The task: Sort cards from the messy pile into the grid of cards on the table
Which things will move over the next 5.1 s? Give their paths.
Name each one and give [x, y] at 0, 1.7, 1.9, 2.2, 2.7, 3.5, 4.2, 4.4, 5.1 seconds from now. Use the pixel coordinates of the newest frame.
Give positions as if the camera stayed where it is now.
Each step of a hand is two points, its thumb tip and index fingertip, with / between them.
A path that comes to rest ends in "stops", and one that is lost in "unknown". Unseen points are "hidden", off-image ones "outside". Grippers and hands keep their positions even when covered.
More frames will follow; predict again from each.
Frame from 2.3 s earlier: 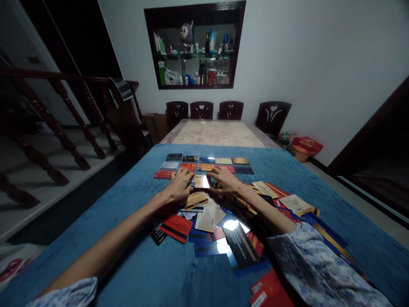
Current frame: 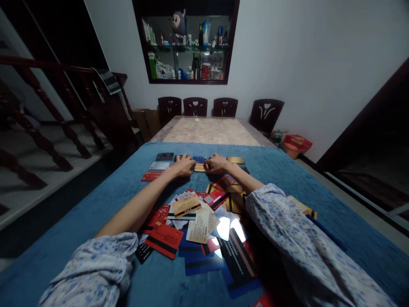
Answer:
red card with magnetic stripe: [215, 199] [221, 187] [221, 185] [221, 178] [219, 177] [216, 175] [212, 172] [209, 175] [197, 179]
left hand: [191, 171]/[195, 168] [219, 189]/[216, 195] [217, 188]/[216, 194] [210, 180]/[214, 182] [208, 179]/[213, 181] [206, 179]/[209, 182] [209, 176]/[213, 176] [202, 177]/[208, 174] [186, 182]/[190, 176]

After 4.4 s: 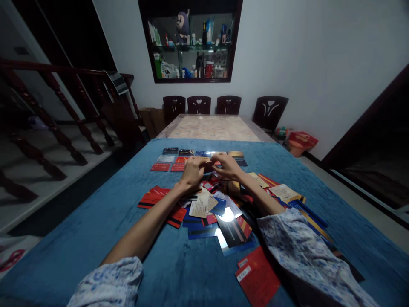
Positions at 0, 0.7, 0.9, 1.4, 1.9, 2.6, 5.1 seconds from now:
red card with magnetic stripe: [210, 165] [199, 170] [199, 171] [199, 170] [197, 170] [189, 171] [158, 167]
left hand: [203, 167]/[209, 164] [189, 171]/[193, 166] [188, 173]/[193, 167] [188, 173]/[193, 167] [189, 173]/[193, 165] [183, 177]/[187, 165] [153, 173]/[158, 167]
right hand: [213, 166]/[210, 165] [205, 165]/[203, 167] [205, 168]/[201, 166] [207, 174]/[201, 164] [207, 173]/[201, 163] [198, 178]/[197, 167] [167, 172]/[169, 169]

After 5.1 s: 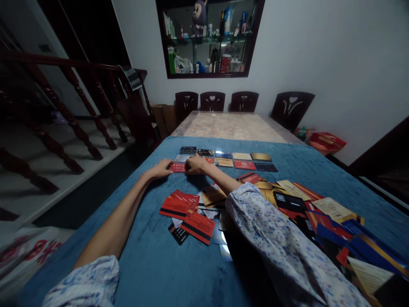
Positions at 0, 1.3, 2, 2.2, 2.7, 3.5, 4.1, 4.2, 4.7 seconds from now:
tan VIP card with black stripe: [213, 195] [213, 195] [212, 195] [212, 195] [213, 195] [213, 185] stops
left hand: [170, 172]/[174, 166] [177, 176]/[181, 170] [207, 196]/[207, 195] [212, 203]/[210, 200] [210, 204]/[209, 203] [201, 190]/[209, 184] [200, 190]/[208, 176] [200, 189]/[208, 176] [202, 192]/[206, 174]
right hand: [187, 173]/[187, 170] [209, 171]/[208, 174] [221, 193]/[219, 190] [225, 201]/[220, 195] [227, 200]/[223, 197] [227, 187]/[222, 187] [224, 185]/[214, 174] [224, 185]/[213, 174] [222, 189]/[214, 176]

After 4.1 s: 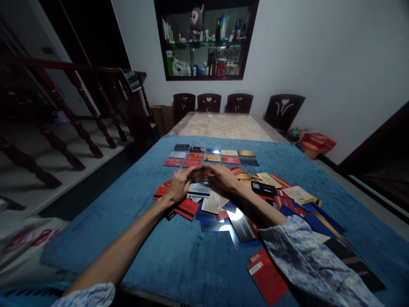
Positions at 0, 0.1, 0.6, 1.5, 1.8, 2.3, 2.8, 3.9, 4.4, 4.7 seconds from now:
tan VIP card with black stripe: [201, 174] [201, 174] [200, 176] [209, 164] [211, 159] [213, 157] stops
left hand: [189, 180]/[196, 169] [189, 180]/[196, 169] [190, 182]/[195, 167] [198, 170]/[205, 161] [201, 165]/[207, 158] [204, 160]/[208, 157] stops
right hand: [210, 176]/[201, 168] [210, 176]/[201, 168] [208, 180]/[202, 169] [216, 171]/[215, 166] [219, 165]/[218, 162] [219, 161]/[218, 159] [218, 161]/[218, 158] [218, 162]/[218, 160] [218, 161]/[219, 158] [224, 160]/[222, 157]

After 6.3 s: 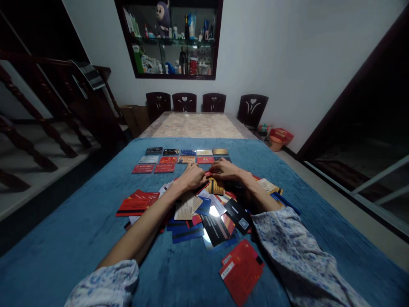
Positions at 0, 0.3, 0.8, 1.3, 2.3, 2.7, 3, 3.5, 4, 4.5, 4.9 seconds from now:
red card with magnetic stripe: [208, 175] [207, 170] [207, 168] [205, 165] [203, 164] [200, 167] [199, 167] [198, 166] [198, 165] [197, 166] [190, 169]
left hand: [204, 177]/[201, 182] [200, 171]/[201, 175] [195, 168]/[200, 170] [195, 169]/[201, 169] [194, 166]/[199, 167] [188, 169]/[193, 167] [186, 170]/[193, 162] [188, 171]/[195, 159] [188, 171]/[196, 160] [187, 171]/[194, 160] [180, 173]/[188, 164]
right hand: [214, 175]/[209, 173] [216, 171]/[210, 170] [214, 171]/[213, 171] [213, 163]/[211, 163] [207, 163]/[203, 159] [207, 169]/[202, 163] [207, 171]/[200, 162] [208, 170]/[202, 160] [207, 172]/[203, 159] [205, 172]/[203, 160] [199, 175]/[197, 164]

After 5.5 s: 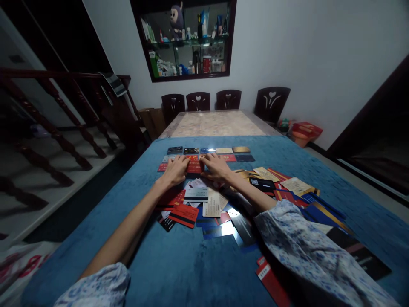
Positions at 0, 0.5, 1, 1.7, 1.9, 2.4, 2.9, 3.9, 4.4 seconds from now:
red card with magnetic stripe: [194, 167] [178, 165] [170, 166] stops
left hand: [183, 172]/[191, 164] [168, 170]/[177, 162] [160, 171]/[169, 163] [159, 172]/[166, 167] [159, 172]/[166, 167] [160, 173]/[166, 165] [161, 172]/[166, 166] [158, 175]/[159, 170] [154, 183]/[156, 181]
right hand: [202, 174]/[200, 162] [186, 172]/[186, 162] [176, 172]/[178, 165] [174, 172]/[175, 168] [173, 172]/[175, 167] [173, 172]/[175, 168] [173, 172]/[175, 169] [176, 170]/[176, 166] [181, 177]/[178, 173]

